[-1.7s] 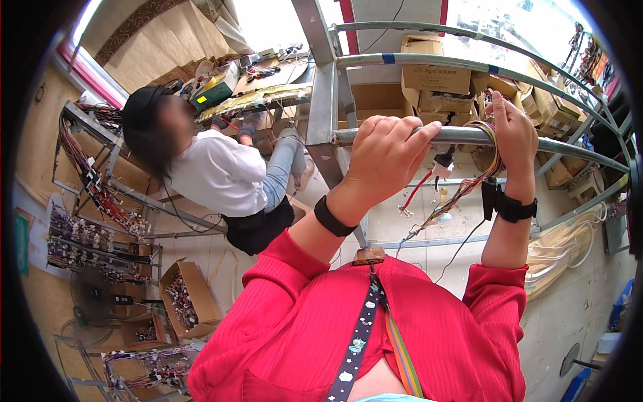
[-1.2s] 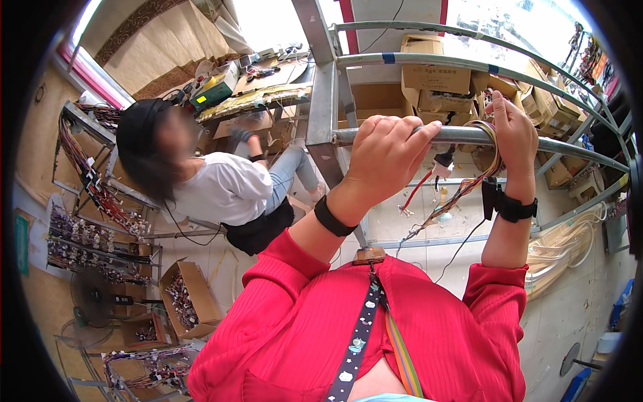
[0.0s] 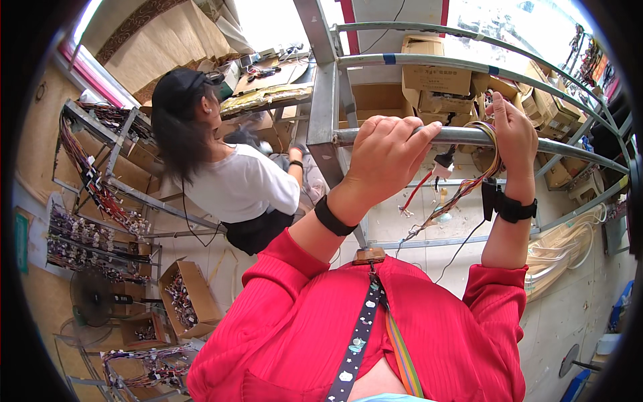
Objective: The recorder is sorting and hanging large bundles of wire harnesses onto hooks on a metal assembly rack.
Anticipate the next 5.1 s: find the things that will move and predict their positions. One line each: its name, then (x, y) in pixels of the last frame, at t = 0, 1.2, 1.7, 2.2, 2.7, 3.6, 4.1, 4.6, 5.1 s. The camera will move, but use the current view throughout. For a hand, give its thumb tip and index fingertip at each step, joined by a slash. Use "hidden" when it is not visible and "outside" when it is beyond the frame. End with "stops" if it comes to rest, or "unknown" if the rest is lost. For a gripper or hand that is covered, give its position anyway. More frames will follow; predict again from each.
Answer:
multicolored wire harness bundle: hidden hidden (297, 147) (282, 157) (581, 196) (594, 202) (546, 163) (529, 142) (527, 146)
left hand: (425, 145)/(435, 127) (337, 210)/(335, 198) (302, 149)/(299, 138) (254, 154)/(307, 173) unknown
right hand: (496, 95)/(492, 113) (496, 95)/(492, 115) (496, 94)/(492, 115) (507, 96)/(500, 102) (438, 323)/(439, 309) (593, 230)/(583, 229) (547, 174)/(540, 182) (522, 152)/(519, 152) (536, 140)/(531, 152)

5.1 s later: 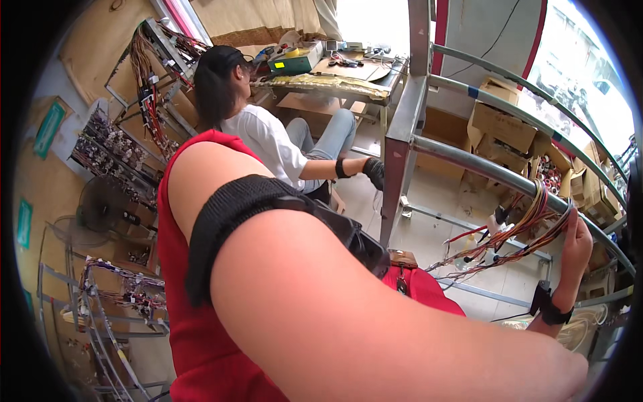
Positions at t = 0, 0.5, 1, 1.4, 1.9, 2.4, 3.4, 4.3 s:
left hand: (526, 363)/(546, 336) (545, 257)/(543, 253) (565, 357)/(577, 356) (570, 343)/(579, 339) (574, 339)/(581, 331) (580, 334)/(590, 323) (508, 150)/(494, 157) (509, 150)/(491, 161)
right hand: (572, 213)/(565, 223) (584, 200)/(578, 219) (577, 176)/(573, 193) (574, 174)/(569, 195) (577, 176)/(571, 196) stops

